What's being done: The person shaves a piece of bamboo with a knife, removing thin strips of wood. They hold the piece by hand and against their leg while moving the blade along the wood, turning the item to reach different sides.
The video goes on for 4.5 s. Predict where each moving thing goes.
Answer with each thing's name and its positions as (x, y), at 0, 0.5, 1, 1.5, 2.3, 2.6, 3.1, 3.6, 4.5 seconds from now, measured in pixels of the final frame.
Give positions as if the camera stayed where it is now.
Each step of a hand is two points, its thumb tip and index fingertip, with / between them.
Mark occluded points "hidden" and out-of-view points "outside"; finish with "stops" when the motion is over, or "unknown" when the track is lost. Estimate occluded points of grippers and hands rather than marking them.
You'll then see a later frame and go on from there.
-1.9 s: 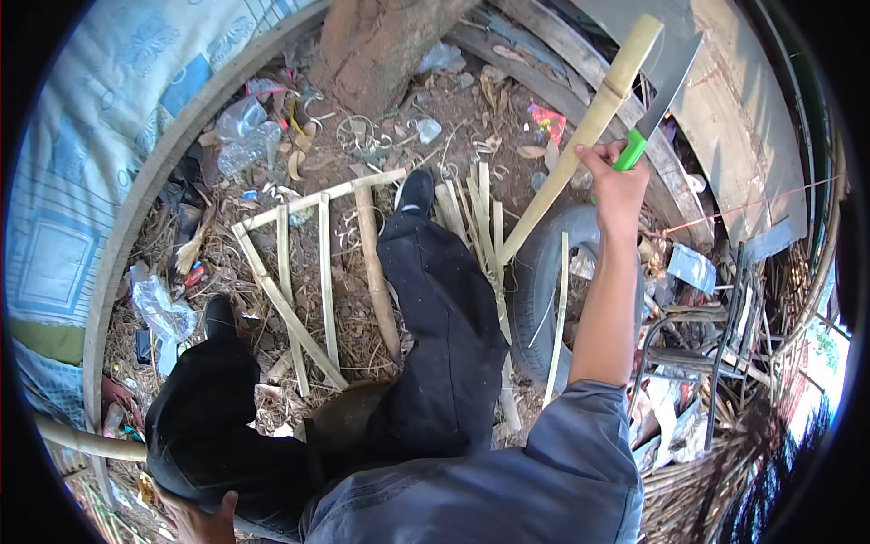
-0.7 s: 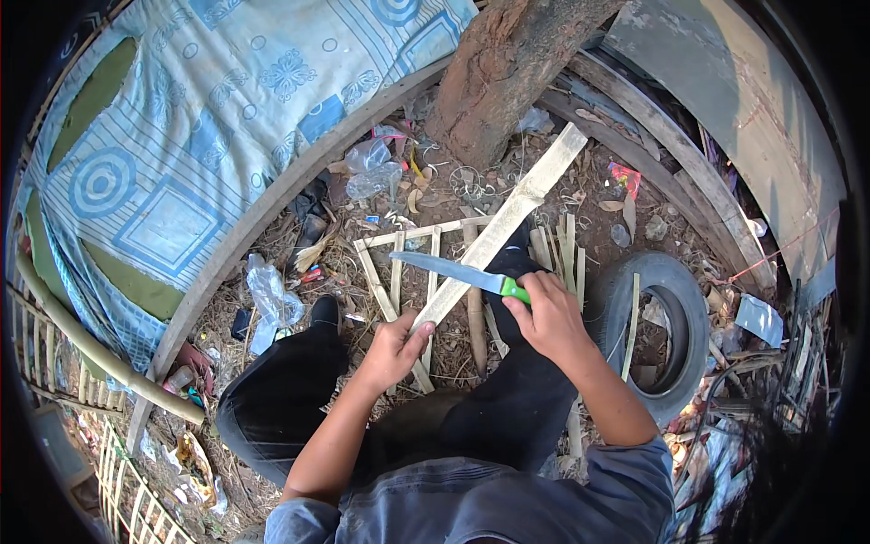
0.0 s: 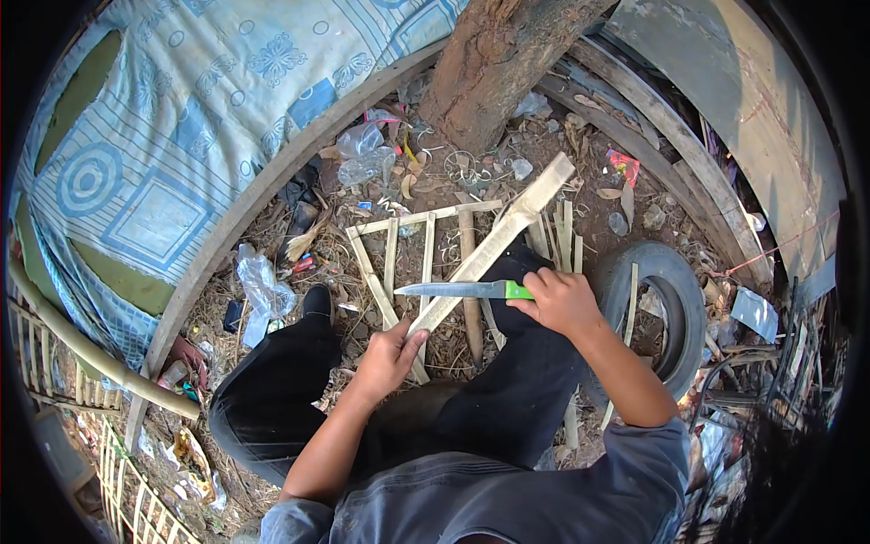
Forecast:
flat split bamboo strip: (491, 248) (482, 251) (481, 292) (500, 282) (502, 293) (496, 297) (431, 288) (294, 290) (357, 307)
green-handled knife: (469, 290) (446, 281) (535, 233) (580, 236) (597, 247) (592, 239) (508, 276) (569, 298) (415, 341)
left hand: (423, 332)/(413, 346) (432, 330)/(429, 332) (427, 373)/(426, 367) (378, 355)/(373, 324) (344, 361)/(334, 314) (365, 406)/(381, 348) (396, 305)/(398, 283) (284, 273)/(296, 276) (390, 363)/(395, 353)
right hand: (513, 301)/(539, 288) (481, 301)/(506, 294) (492, 269)/(496, 281) (535, 254)/(534, 275) (566, 252)/(559, 280) (558, 250)/(554, 277) (461, 284)/(453, 310) (496, 338)/(524, 345) (397, 394)/(409, 390)

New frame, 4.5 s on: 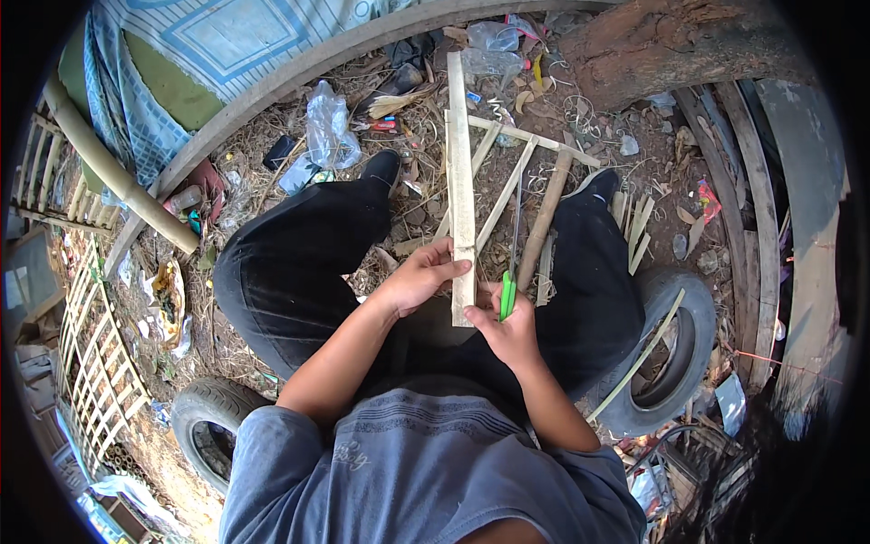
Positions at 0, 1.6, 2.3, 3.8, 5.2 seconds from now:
flat split bamboo strip: (461, 188) (533, 190) (511, 198) (483, 204) (520, 204)
green-handled knife: (514, 252) (466, 262) (469, 246) (673, 170) (438, 275)
left hand: (467, 264)/(472, 255) (473, 319)/(456, 313) (456, 318)/(445, 322) (426, 328)/(422, 338) (434, 313)/(427, 309)
right hand: (469, 301)/(479, 301) (502, 276)/(523, 271) (511, 267)/(532, 274) (672, 198)/(665, 217) (471, 296)/(497, 297)

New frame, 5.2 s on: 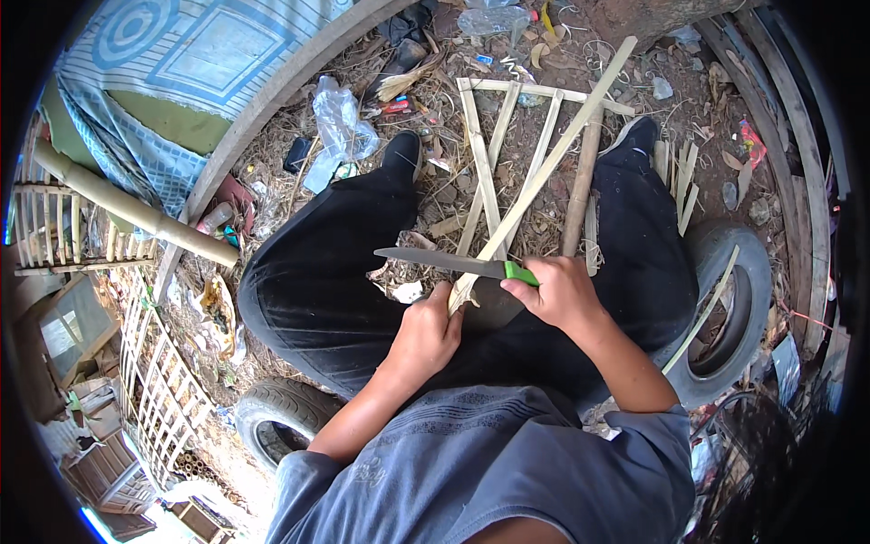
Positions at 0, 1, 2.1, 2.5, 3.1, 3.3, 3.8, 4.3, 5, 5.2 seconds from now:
flat split bamboo strip: (544, 173) (506, 184) (477, 179) (497, 172) (455, 171) (483, 163) (553, 223) (506, 162) (450, 161) (509, 159)
green-handled knife: (462, 264) (548, 139) (705, 102) (462, 282) (674, 93) (507, 205) (643, 102) (454, 266) (606, 133) (463, 251)
left hand: (463, 305)/(456, 301) (478, 333)/(480, 335) (460, 329)/(462, 333) (474, 338)/(450, 338) (448, 348)/(417, 339) (453, 346)/(420, 333) (463, 384)/(437, 371) (479, 351)/(448, 333) (447, 339)/(418, 328) (465, 320)/(454, 331)
right hand: (499, 284)/(531, 280) (578, 166)/(593, 184) (700, 141)/(685, 172) (498, 294)/(526, 278) (677, 126)/(671, 153) (548, 230)/(560, 231) (637, 111)/(644, 140) (490, 286)/(516, 281) (608, 168)/(613, 193) (500, 270)/(522, 268)

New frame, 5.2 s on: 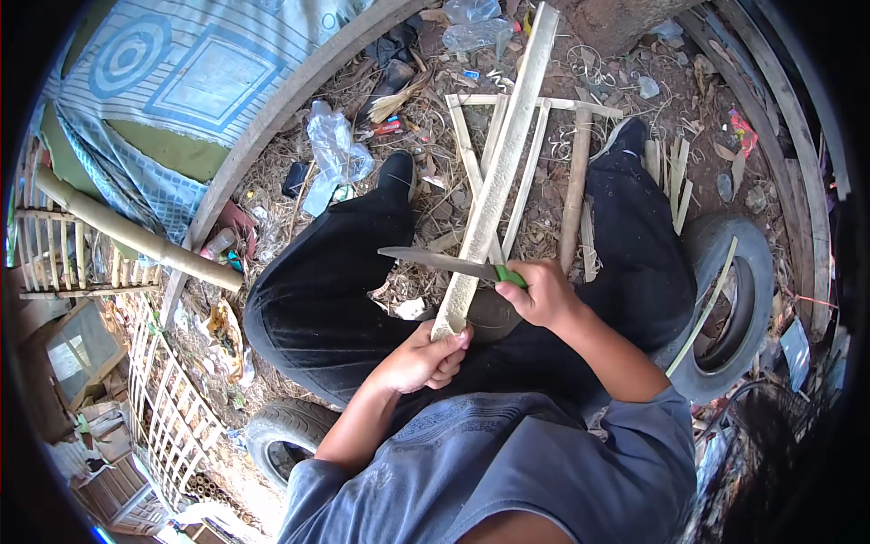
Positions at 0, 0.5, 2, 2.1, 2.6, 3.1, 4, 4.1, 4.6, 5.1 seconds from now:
flat split bamboo strip: (499, 173) (474, 182) (497, 138) (487, 130) (479, 138) (474, 132) (484, 133) (475, 129) (561, 170) (478, 130)
green-handled knife: (459, 265) (611, 90) (438, 233) (452, 208) (540, 191) (433, 228) (581, 66) (502, 115) (684, 51) (458, 202)
left hand: (464, 333)/(455, 344) (457, 337)/(450, 351) (436, 285)/(429, 267) (437, 286)/(431, 270) (450, 298)/(428, 293) (449, 302)/(430, 291) (459, 307)/(434, 298) (458, 304)/(432, 296) (459, 335)/(445, 321) (454, 301)/(433, 292)
right hand: (497, 282)/(519, 278) (625, 131)/(627, 159) (467, 237)/(501, 223) (486, 197)/(515, 192) (552, 212)/(562, 221) (467, 229)/(502, 203) (595, 99)/(617, 104) (548, 136)/(575, 132) (684, 62)/(701, 87) (519, 216)/(547, 215)

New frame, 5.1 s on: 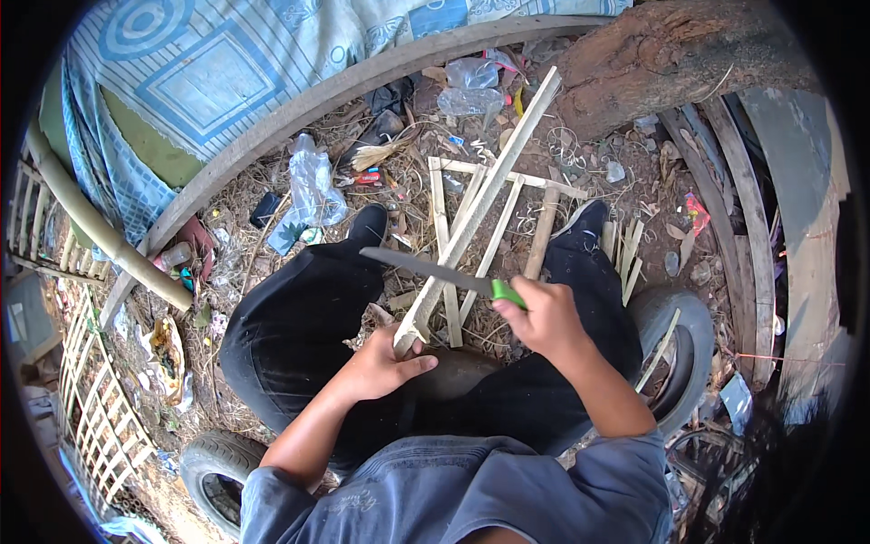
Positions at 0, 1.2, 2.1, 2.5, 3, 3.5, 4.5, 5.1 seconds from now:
flat split bamboo strip: (478, 211) (464, 194) (459, 209) (496, 290) (487, 256) (408, 247) (396, 230) (420, 225)
green-handled knife: (449, 275) (411, 317) (589, 236) (553, 200) (418, 324) (344, 354) (354, 340) (351, 353)
left hand: (437, 364)/(416, 354) (437, 379)/(411, 358) (431, 354)/(425, 360) (442, 406)/(431, 418) (410, 385)/(410, 387) (359, 417)/(352, 416) (370, 407)/(362, 407) (376, 413)/(364, 407)
right hand: (505, 295)/(526, 294) (449, 333)/(476, 318) (585, 263)/(583, 273) (557, 227)/(562, 246) (457, 347)/(473, 346) (393, 371)/(437, 352) (401, 327)/(443, 294) (409, 352)/(453, 322)

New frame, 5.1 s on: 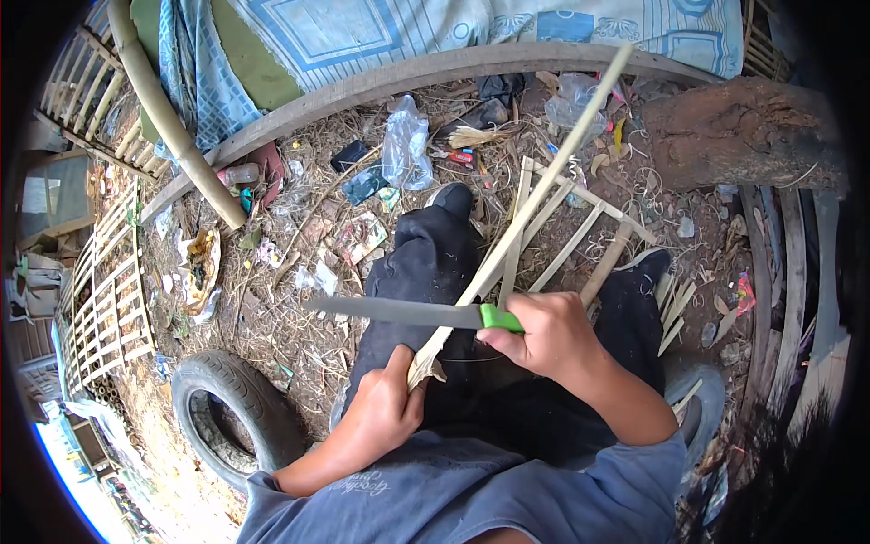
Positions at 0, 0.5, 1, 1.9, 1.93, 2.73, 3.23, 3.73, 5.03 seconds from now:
flat split bamboo strip: (525, 215) (496, 193) (479, 200) (479, 204) (482, 203) (472, 177) (455, 202) (464, 196) (463, 193)
green-handled knife: (421, 314) (661, 121) (452, 216) (561, 90) (559, 74) (626, 69) (510, 127) (392, 321) (442, 240)
left hand: (420, 381)/(410, 372) (413, 371)/(403, 368) (417, 371)/(420, 365) (412, 370)/(410, 383) (413, 369)/(411, 383) (399, 363)/(401, 376) (414, 375)/(408, 388) (411, 364)/(409, 384) (423, 365)/(415, 390)
right hand: (483, 330)/(528, 315) (666, 165)/(663, 196) (501, 234)/(536, 237) (555, 121)/(574, 150) (569, 106)/(589, 136) (645, 100)/(649, 129) (550, 153)/(568, 179) (446, 326)/(495, 309) (501, 236)/(542, 221)

